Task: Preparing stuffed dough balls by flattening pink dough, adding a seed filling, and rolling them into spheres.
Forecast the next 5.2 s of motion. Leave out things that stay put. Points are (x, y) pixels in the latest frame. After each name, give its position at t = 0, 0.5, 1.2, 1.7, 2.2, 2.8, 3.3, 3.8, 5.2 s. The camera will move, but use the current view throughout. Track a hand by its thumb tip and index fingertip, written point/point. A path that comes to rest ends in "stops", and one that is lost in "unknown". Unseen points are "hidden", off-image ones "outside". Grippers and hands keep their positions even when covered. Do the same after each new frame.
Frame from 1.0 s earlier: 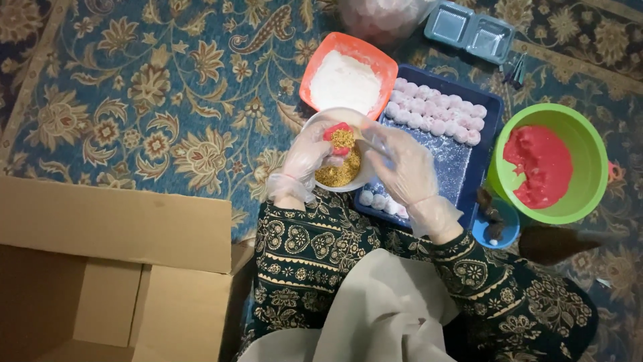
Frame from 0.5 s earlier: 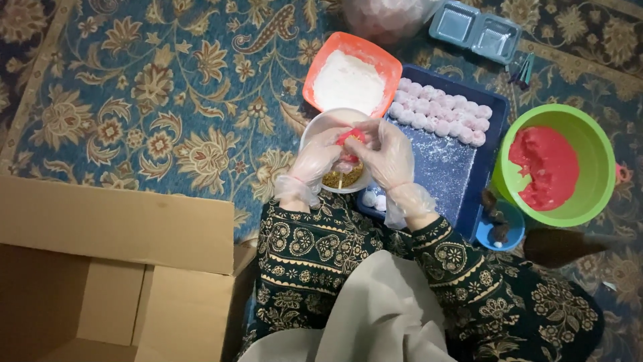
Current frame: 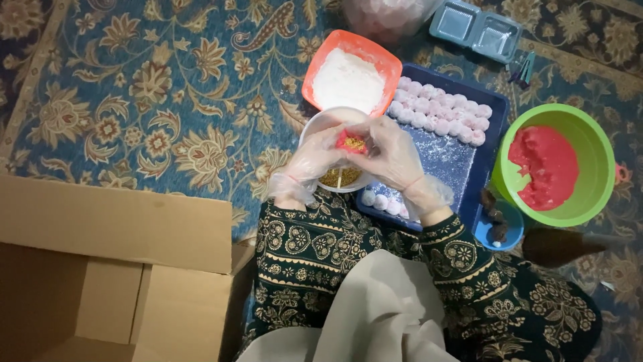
pink stuffed dough ball: (352, 143) (352, 137) (348, 135) (352, 135) (345, 136) (351, 133) (349, 129) (349, 129) (348, 95)
left hand: (358, 158)/(359, 127) (361, 130)/(364, 135) (348, 128)/(342, 125) (342, 117)/(345, 115) (347, 130)/(342, 121) (346, 117)/(352, 120) (348, 120)/(347, 117) (355, 119)/(356, 112) (358, 124)/(358, 124)
right hand: (339, 155)/(348, 130) (337, 157)/(352, 103) (350, 130)/(353, 121) (356, 124)/(355, 123) (351, 130)/(350, 122) (353, 125)/(358, 111) (347, 136)/(355, 113) (353, 129)/(363, 102) (368, 75)/(367, 73)

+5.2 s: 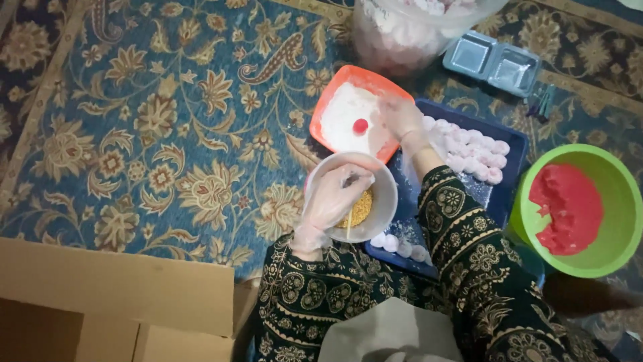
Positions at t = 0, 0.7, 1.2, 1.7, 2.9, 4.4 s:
pink stuffed dough ball: (360, 127) hidden hidden hidden (462, 211) hidden
left hand: (373, 179)/(373, 174) (373, 175)/(373, 172) (372, 177)/(373, 174) (373, 176)/(374, 172) (427, 219)/(433, 206) (476, 214)/(459, 214)
right hand: (381, 108)/(380, 105) (359, 128)/(354, 120) (388, 137)/(366, 136) (347, 131)/(343, 124) (459, 218)/(455, 204) (569, 262)/(558, 249)

